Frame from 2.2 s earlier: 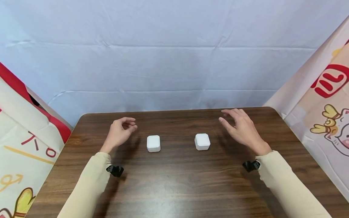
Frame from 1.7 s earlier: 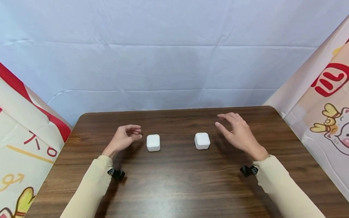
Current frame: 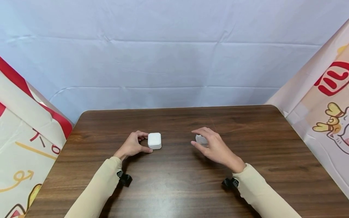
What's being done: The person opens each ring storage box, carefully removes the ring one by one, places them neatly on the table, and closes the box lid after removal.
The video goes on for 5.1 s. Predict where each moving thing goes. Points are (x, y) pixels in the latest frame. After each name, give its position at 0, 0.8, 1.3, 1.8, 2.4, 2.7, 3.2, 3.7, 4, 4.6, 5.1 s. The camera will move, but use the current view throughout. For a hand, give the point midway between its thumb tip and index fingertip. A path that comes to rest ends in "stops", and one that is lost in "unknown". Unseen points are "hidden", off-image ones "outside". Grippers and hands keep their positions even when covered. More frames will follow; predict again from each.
right hand: (196, 138) (175, 139) (167, 139) (163, 140) (160, 141) stops

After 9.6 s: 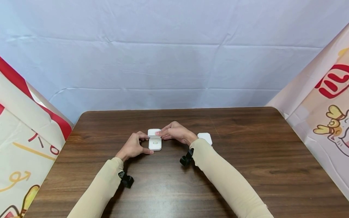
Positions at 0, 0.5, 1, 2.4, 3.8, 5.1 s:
right hand: (161, 134) (162, 133) (163, 133) (169, 139) (162, 142) (161, 143)

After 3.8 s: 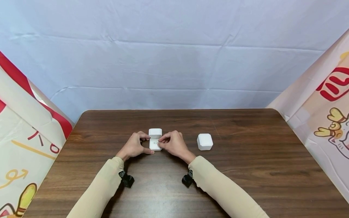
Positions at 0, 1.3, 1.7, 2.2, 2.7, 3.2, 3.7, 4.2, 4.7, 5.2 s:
silver ring: (156, 143) (156, 143) (156, 143) (158, 145) (160, 153) (160, 161) stops
right hand: (163, 142) (162, 143) (162, 143) (164, 145) (165, 154) (166, 162) stops

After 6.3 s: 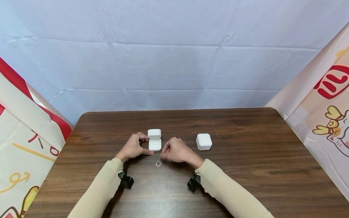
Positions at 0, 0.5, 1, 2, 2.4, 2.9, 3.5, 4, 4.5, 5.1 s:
right hand: (166, 156) (166, 146) (165, 138) (162, 133) (161, 133) (160, 134) (161, 135) (160, 137) (160, 139) (160, 140)

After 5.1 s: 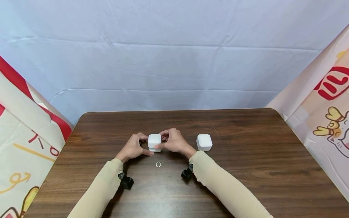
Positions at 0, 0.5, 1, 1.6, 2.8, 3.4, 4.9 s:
left hand: (157, 147) (157, 147) (157, 147) (157, 147) (153, 143) (170, 140) (199, 140)
right hand: (161, 141) (160, 143) (161, 144) (161, 144) (179, 144) (206, 140) (210, 144)

